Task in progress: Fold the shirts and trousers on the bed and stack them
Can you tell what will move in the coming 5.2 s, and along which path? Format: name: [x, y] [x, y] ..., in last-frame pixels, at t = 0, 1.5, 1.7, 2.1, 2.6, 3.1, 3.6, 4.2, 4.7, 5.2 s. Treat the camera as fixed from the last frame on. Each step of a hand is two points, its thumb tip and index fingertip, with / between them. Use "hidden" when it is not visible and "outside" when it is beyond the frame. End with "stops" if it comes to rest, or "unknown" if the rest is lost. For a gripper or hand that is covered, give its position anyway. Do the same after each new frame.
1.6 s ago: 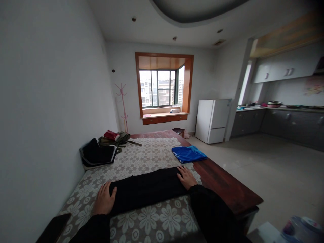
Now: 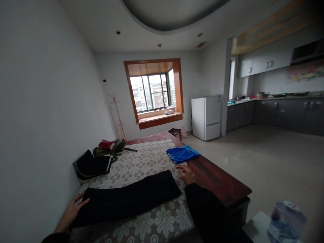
plain black garment: [132, 197] [140, 193] [141, 190] [150, 190] [151, 189] [152, 187] [153, 187] [154, 189] [152, 189] [151, 187]
left hand: [89, 196]/[86, 194] [132, 211]/[138, 191] [131, 212]/[139, 193] [134, 214]/[144, 195] [136, 215]/[145, 194] [147, 199]/[149, 193] [153, 196]/[154, 183] [140, 189]/[140, 179] [136, 185]/[140, 176] [139, 185]/[142, 179]
right hand: [179, 169]/[176, 169] [149, 186]/[151, 182] unknown

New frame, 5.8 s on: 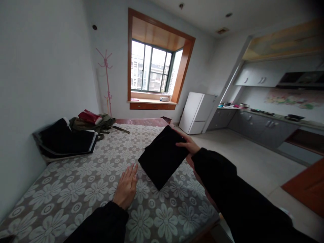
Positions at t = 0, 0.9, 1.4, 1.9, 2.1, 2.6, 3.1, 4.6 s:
plain black garment: [163, 155] [179, 143] [179, 144] [180, 145] [179, 144] [183, 142] stops
left hand: [136, 177]/[137, 166] [139, 183]/[142, 172] [138, 184]/[142, 174] [138, 184]/[142, 174] [138, 184]/[142, 174] [140, 183]/[144, 175] [176, 160]/[175, 158] [177, 157]/[178, 155]
right hand: [175, 146]/[173, 131] [186, 134]/[184, 128] unknown

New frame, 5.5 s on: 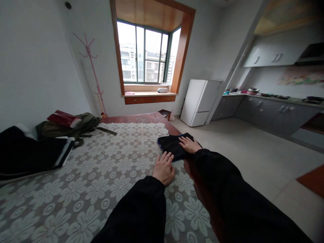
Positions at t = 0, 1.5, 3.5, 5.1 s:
plain black garment: [176, 146] [184, 152] stops
black "Remain free" T-shirt: [29, 151] [88, 196] [114, 183] outside
left hand: [174, 168]/[176, 156] [95, 231]/[103, 211] [28, 215]/[27, 197] unknown
right hand: [180, 143]/[178, 138] [128, 204]/[130, 183] [166, 175]/[159, 168] outside

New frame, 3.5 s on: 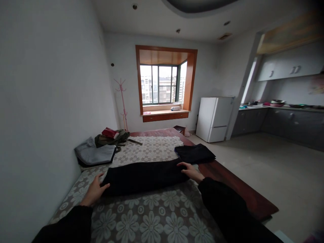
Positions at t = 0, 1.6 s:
black "Remain free" T-shirt: [145, 177] [152, 214]
right hand: [184, 171]/[178, 166] [215, 217]/[216, 222]

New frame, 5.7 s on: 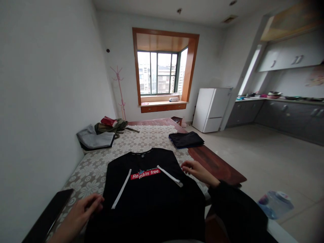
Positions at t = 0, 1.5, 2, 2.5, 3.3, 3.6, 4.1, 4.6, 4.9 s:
black "Remain free" T-shirt: [148, 190] [140, 170] [136, 219] [140, 205] [144, 174] [145, 173] [144, 173] [144, 172] [144, 175]
right hand: [182, 168]/[181, 170] [188, 129]/[187, 128] [238, 117]/[237, 113] [215, 93]/[211, 93] [160, 146]/[159, 141] [161, 140]/[161, 141] [159, 142]/[160, 142] [158, 145]/[157, 142] [156, 156]/[155, 148]

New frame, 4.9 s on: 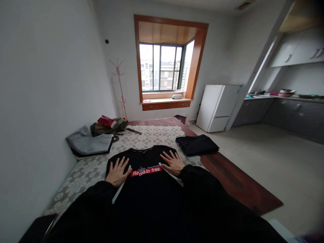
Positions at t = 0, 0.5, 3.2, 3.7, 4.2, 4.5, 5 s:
black "Remain free" T-shirt: [148, 191] [149, 200] [149, 219] [147, 198] [145, 182] [146, 180] [146, 182]
left hand: [131, 170]/[129, 161] [94, 212]/[93, 206] unknown
right hand: [162, 167]/[160, 157] [189, 181]/[191, 181] outside [272, 222]/[260, 215] [178, 140]/[181, 143] [175, 142]/[175, 142] [183, 159]/[184, 157]

